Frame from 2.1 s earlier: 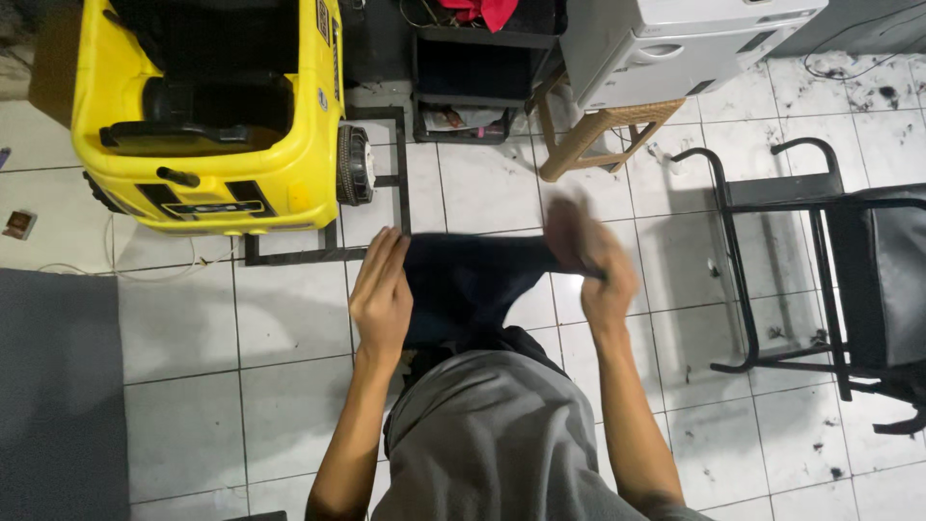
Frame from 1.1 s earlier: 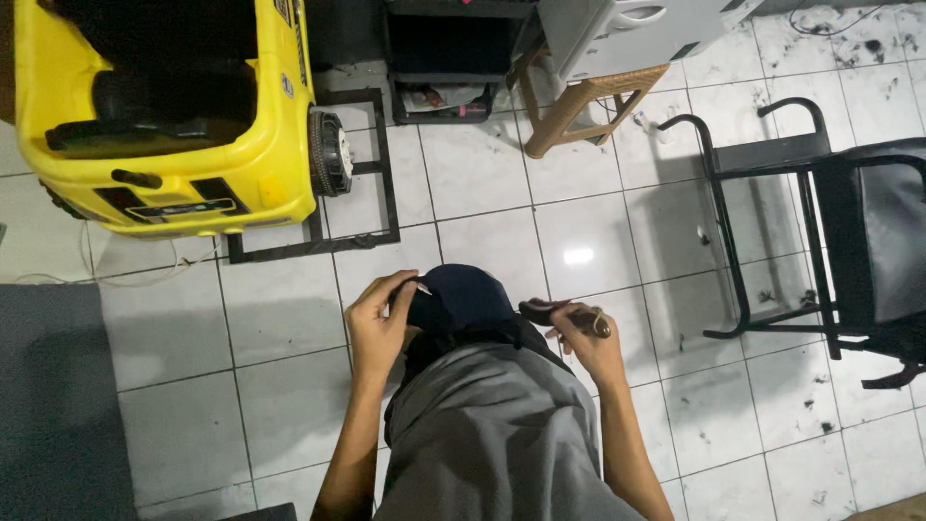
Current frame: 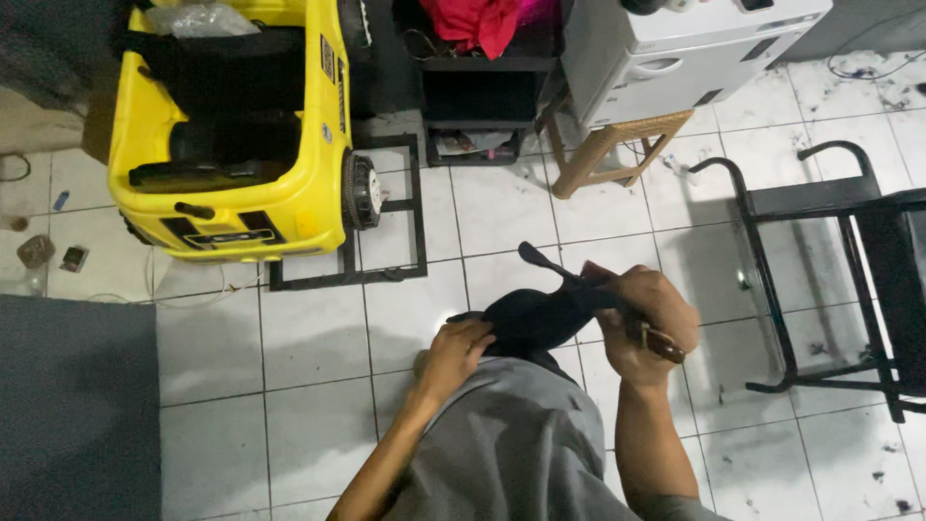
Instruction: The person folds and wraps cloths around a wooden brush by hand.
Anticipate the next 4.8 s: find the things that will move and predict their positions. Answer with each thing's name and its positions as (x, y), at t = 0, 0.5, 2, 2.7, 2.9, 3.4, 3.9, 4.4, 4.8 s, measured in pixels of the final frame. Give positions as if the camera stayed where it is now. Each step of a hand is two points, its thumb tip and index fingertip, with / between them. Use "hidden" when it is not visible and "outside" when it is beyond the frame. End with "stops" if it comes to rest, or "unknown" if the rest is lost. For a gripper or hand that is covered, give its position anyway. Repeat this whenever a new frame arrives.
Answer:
navy blue cloth: (538, 311) (475, 301) (526, 320) (564, 315) (545, 311) (509, 300) (539, 297) (529, 297) (521, 317)
wooden brush: (631, 313) (543, 344) (561, 363) (644, 351) (636, 351) (610, 345) (567, 371) (573, 382) (631, 373)
left hand: (493, 333)/(492, 319) (513, 330)/(515, 310) (525, 348)/(529, 328) (468, 347)/(468, 335) (471, 324)/(476, 315) (505, 326)/(506, 313) (513, 329)/(525, 322) (528, 360)/(536, 331) (497, 301)/(509, 285)
right hand: (589, 300)/(608, 293) (525, 346)/(527, 327) (539, 357)/(540, 329) (622, 320)/(633, 301) (613, 320)/(629, 305) (575, 321)/(586, 323) (527, 338)/(533, 324) (535, 366)/(537, 351) (545, 352)/(554, 321)

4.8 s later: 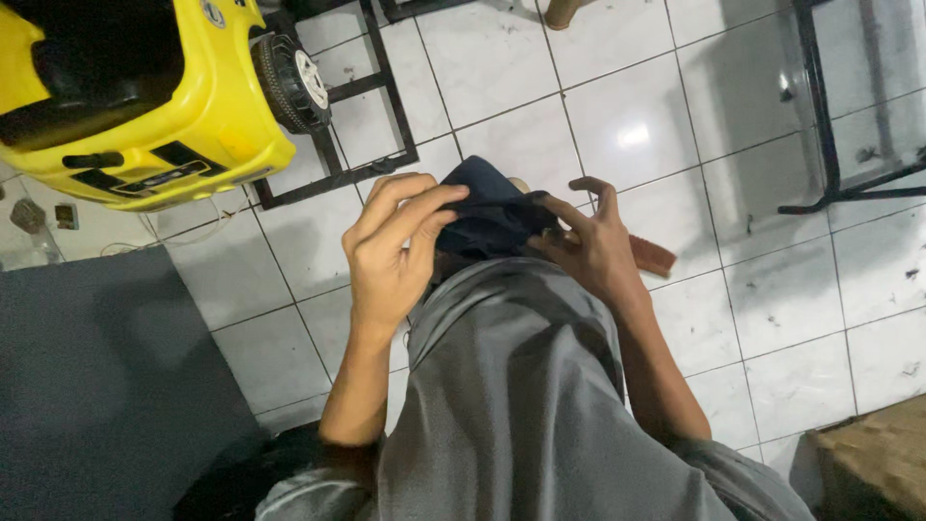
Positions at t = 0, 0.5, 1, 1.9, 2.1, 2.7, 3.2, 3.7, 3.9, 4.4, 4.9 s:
navy blue cloth: (492, 214) (429, 191) (374, 210) (464, 212) (496, 205) (462, 183) (468, 241) (499, 155) (474, 171) (462, 169) (457, 173)
wooden brush: (634, 252) (590, 235) (601, 200) (707, 228) (689, 217) (693, 214) (704, 214) (569, 233) (563, 230) (561, 230) (555, 228)
left hand: (446, 209)/(455, 188) (359, 180)/(360, 171) (226, 184)/(230, 173) (274, 232)/(278, 226) (328, 226)/(333, 214) (280, 237)/(281, 228) (319, 221)/(314, 212) (502, 218)/(492, 199) (500, 220)/(494, 203) (485, 221)/(477, 205) (483, 220)/(474, 207)
right hand: (533, 243)/(541, 204) (510, 250)/(509, 215) (564, 197)/(571, 187) (698, 190)/(710, 179) (652, 192)/(659, 184) (690, 171)/(702, 167) (685, 155)/(691, 148) (525, 216)/(530, 194) (516, 217)/(522, 196) (510, 223)/(514, 205) (501, 222)/(508, 204)

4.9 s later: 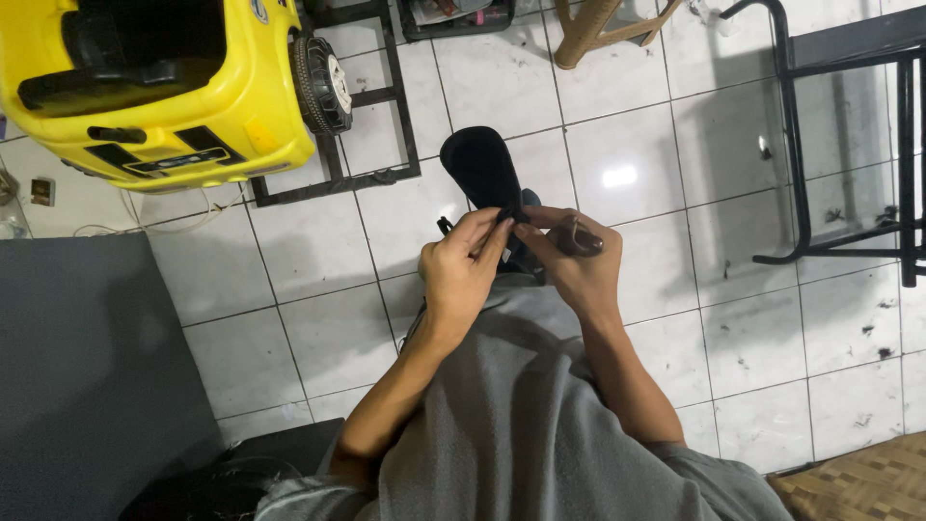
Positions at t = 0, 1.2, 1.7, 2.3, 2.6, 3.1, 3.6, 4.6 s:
navy blue cloth: (486, 177) (504, 177) (483, 206) (495, 197) (503, 204) (525, 325) (527, 337) (535, 327)
wooden brush: (574, 239) (586, 230) (646, 207) (649, 202) (634, 230) (651, 338) (616, 331) (628, 328)
left hand: (506, 224)/(498, 211) (506, 235)/(514, 214) (426, 217)/(442, 195) (400, 191)/(407, 172) (410, 224)/(426, 210) (440, 393)/(465, 382) (482, 331)/(513, 325) (460, 335)/(482, 313)
right hand: (524, 228)/(531, 212) (547, 223)/(550, 175) (539, 217)/(545, 193) (566, 207)/(588, 194) (589, 242)/(602, 220) (630, 387)/(596, 361) (589, 354)/(565, 330) (594, 344)/(585, 326)

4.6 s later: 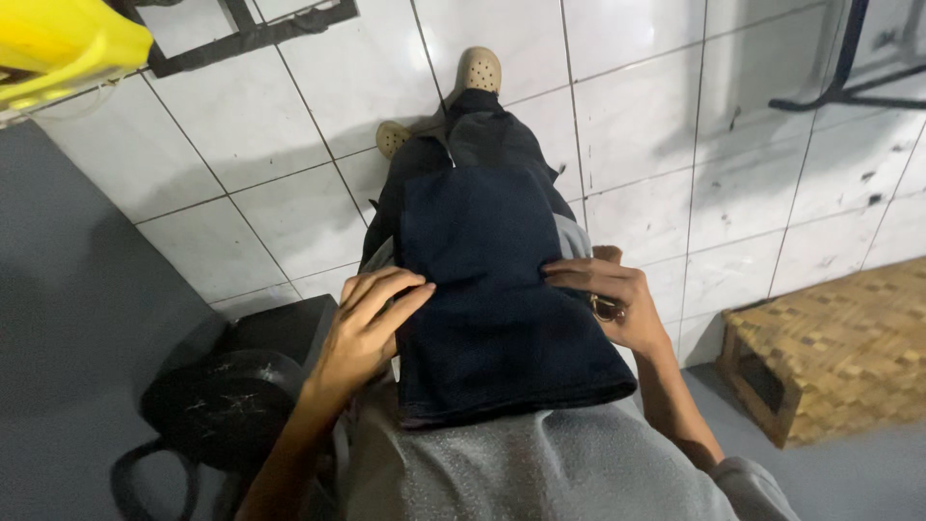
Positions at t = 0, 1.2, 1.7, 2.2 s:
navy blue cloth: (495, 294) (499, 202) (504, 169) (505, 152)
wooden brush: (606, 289) (645, 169) (628, 141) (634, 129)
left hand: (406, 309)/(428, 288) (447, 235)/(440, 224) (457, 190)/(450, 192) (453, 162)/(434, 161)
right hand: (564, 310)/(556, 282) (530, 170)/(561, 162) (537, 126)/(541, 126) (531, 131)/(543, 134)

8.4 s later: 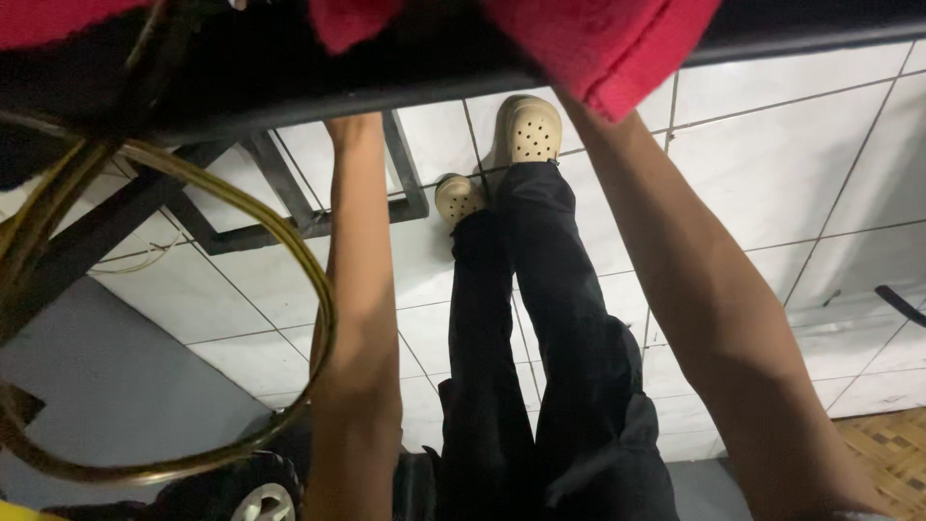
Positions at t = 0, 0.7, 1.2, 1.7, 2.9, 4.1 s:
wooden brush: hidden hidden hidden hidden (708, 285) outside
red cloth: (593, 41) (593, 41) (593, 41) (593, 41) (593, 41) outside
left hand: (381, 43)/(369, 40) (362, 42)/(347, 40) (385, 29)/(370, 26) (372, 19)/(356, 15) (554, 258)/(556, 235) outside

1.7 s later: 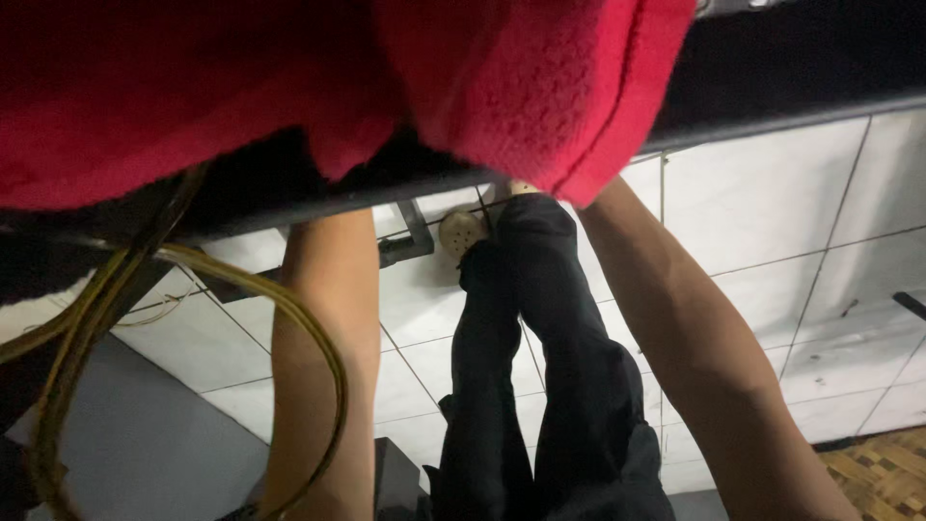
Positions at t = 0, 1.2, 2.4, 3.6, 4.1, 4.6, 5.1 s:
wooden brush: hidden (668, 268) outside (711, 355) outside outside outside
red cloth: (449, 80) (449, 80) outside (625, 320) (599, 431) (599, 486) (623, 494)
left hand: (350, 40)/(335, 37) (533, 256)/(534, 234) outside outside outside outside outside
right hand: (503, 74)/(507, 62) (694, 378)/(640, 367) outside (749, 455)/(710, 426) outside outside outside

